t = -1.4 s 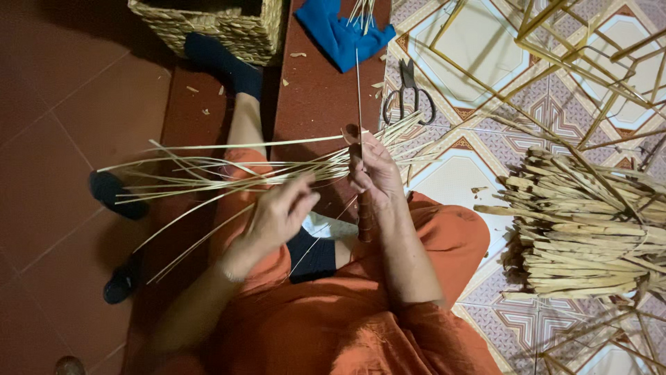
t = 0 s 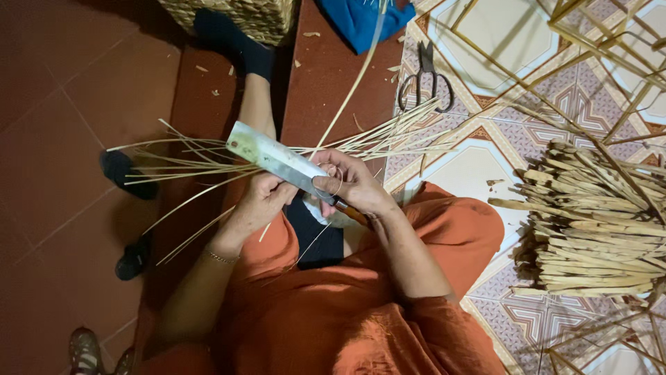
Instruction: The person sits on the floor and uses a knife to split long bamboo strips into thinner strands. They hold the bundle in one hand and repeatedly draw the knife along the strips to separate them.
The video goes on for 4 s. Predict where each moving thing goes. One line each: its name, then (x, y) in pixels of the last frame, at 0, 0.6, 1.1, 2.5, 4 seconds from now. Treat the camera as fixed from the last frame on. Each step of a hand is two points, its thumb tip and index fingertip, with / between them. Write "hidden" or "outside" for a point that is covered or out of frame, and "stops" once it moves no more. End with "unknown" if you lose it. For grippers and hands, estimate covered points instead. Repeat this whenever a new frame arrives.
cleaver knife with wooden handle: (300, 173) (321, 157) (333, 145) (393, 125) (347, 143)
thin bamboo strip: (325, 138) (331, 151) (331, 155) (317, 175) (335, 127)
left hand: (297, 183)/(303, 185) (277, 219)/(285, 217) (273, 215)/(280, 204) (230, 225)/(232, 224) (325, 145)/(328, 147)
right hand: (315, 182)/(308, 166) (336, 166)/(333, 152) (344, 157)/(344, 144) (401, 138)/(406, 138) (355, 166)/(343, 121)

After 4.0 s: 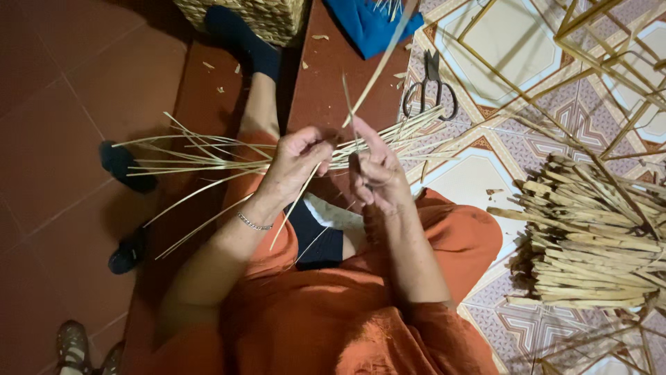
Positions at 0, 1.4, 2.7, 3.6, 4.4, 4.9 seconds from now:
cleaver knife with wooden handle: (356, 141) (336, 148) (354, 134) (315, 168) (361, 139) (321, 164)
thin bamboo strip: (343, 125) (345, 127) (338, 150) (338, 148) (324, 169) (332, 160)
left hand: (333, 143)/(335, 145) (313, 184)/(323, 183) (314, 185)/(324, 184) (309, 181)/(312, 180) (245, 224)/(250, 221) (267, 211)/(269, 209)
right hand: (363, 164)/(351, 119) (342, 164)/(349, 133) (359, 150)/(366, 122) (327, 175)/(323, 164) (368, 150)/(370, 147) (333, 172)/(335, 165)

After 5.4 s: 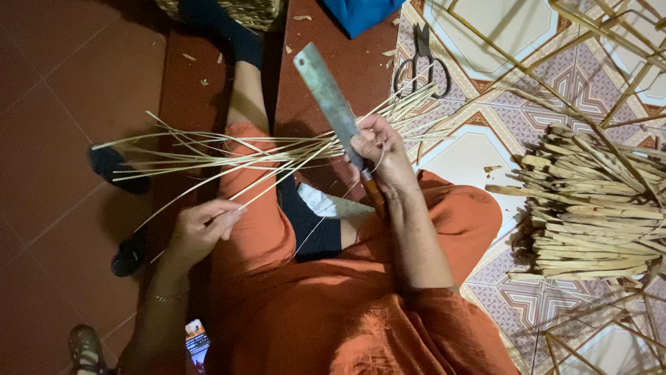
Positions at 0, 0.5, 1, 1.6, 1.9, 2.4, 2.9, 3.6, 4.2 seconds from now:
cleaver knife with wooden handle: (344, 125) (379, 111) (374, 117) (431, 94) (380, 111) (321, 138) (298, 168) (314, 151) (325, 135)
thin bamboo strip: (312, 157) (301, 164) (300, 168) (251, 178) (293, 119) (326, 134) (322, 137) (326, 139) (316, 159)
left hand: (235, 213)/(242, 210) (211, 218)/(218, 216) (208, 227)/(216, 224) (188, 233)/(195, 229) (250, 185)/(259, 174) (298, 177)/(299, 164) (295, 187)/(301, 185) (292, 191)/(299, 187) (288, 193)/(296, 190)
right hand: (349, 138)/(353, 132) (385, 124)/(391, 114) (381, 127)/(387, 120) (432, 104)/(438, 102) (385, 125)/(384, 120) (334, 150)/(328, 132) (313, 175)/(309, 167) (329, 163)/(327, 149) (335, 145)/(336, 139)

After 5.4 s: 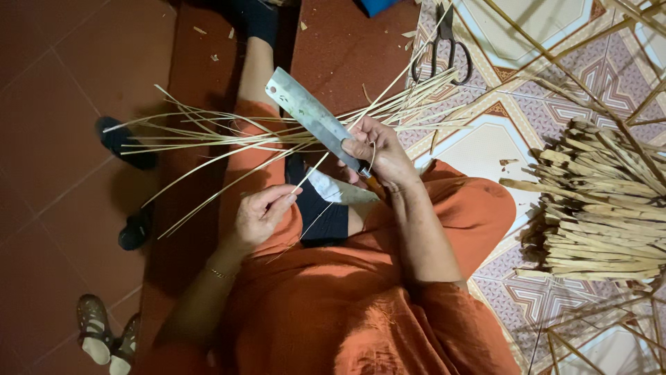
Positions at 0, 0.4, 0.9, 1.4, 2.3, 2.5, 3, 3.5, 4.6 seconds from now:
cleaver knife with wooden handle: (329, 133) (298, 170) (313, 150) (300, 166) (307, 155) (320, 139) (422, 89) (511, 112) (512, 142)
thin bamboo strip: (343, 136) (334, 128) (339, 132) (333, 132) (341, 129) (343, 131) (329, 111) (371, 28) (348, 47)
left hand: (292, 197)/(296, 190) (303, 187)/(309, 181) (295, 195)/(300, 187) (296, 192)/(301, 184) (290, 198)/(295, 188) (289, 202)/(294, 193) (272, 176)/(279, 166) (320, 48)/(319, 56) (315, 138)/(312, 134)
right hand: (346, 143)/(353, 139) (316, 176)/(317, 170) (329, 156)/(336, 153) (317, 172)/(320, 164) (323, 163)/(326, 154) (335, 146)/(338, 142) (427, 106)/(431, 99) (518, 106)/(536, 84) (545, 105)/(539, 90)

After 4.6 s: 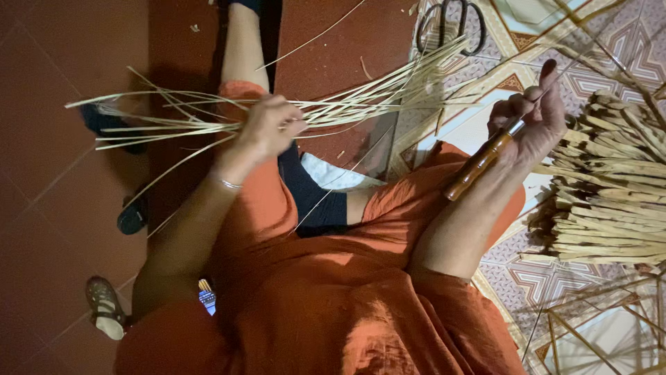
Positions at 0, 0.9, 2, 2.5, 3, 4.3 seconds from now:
cleaver knife with wooden handle: (517, 127) (362, 126) (307, 152) (319, 141) (318, 147) (309, 151)
wider flat bamboo strip: hidden (233, 133) (283, 148) (294, 143) (294, 154) (291, 157)
left hand: (303, 124)/(299, 119) (313, 101)/(313, 106) (289, 148)/(298, 149) (283, 153)/(291, 157) (282, 167)/(288, 167) (284, 166)/(291, 159)
right hand: (558, 86)/(553, 67) (370, 132)/(364, 87) (316, 161)/(306, 126) (322, 148)/(315, 119) (320, 149)/(313, 122) (315, 160)/(314, 137)

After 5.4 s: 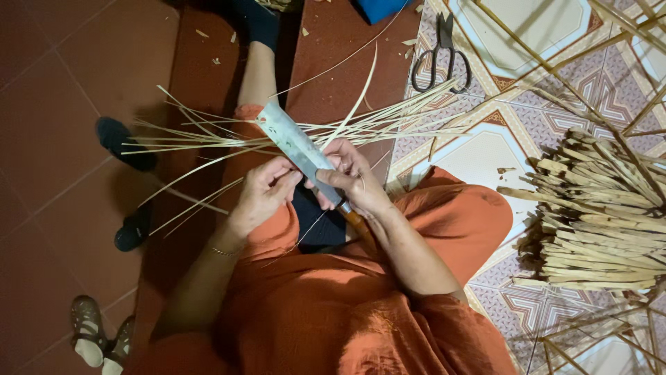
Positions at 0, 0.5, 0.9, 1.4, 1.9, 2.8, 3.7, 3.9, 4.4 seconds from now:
cleaver knife with wooden handle: (316, 171) (336, 156) (368, 134) (334, 157) (338, 151) (379, 129) (380, 126) (386, 130) (366, 145)
wider flat bamboo strip: (298, 173) (292, 178) (277, 183) (302, 163) (295, 175) (268, 194) (221, 159) (228, 166) (203, 129)
left hand: (299, 177)/(302, 173) (281, 188)/(286, 188) (269, 193)/(272, 186) (299, 172)/(303, 171) (291, 181)/(297, 184) (256, 203)/(263, 207) (256, 146)/(257, 135) (325, 180)/(329, 178) (290, 112)/(298, 104)
right hand: (320, 172)/(323, 156) (344, 161)/(346, 142) (371, 141)/(378, 126) (340, 163)/(338, 134) (342, 158)/(343, 144) (382, 137)/(388, 123) (382, 126)/(380, 113) (388, 117)/(386, 113) (369, 130)/(365, 109)

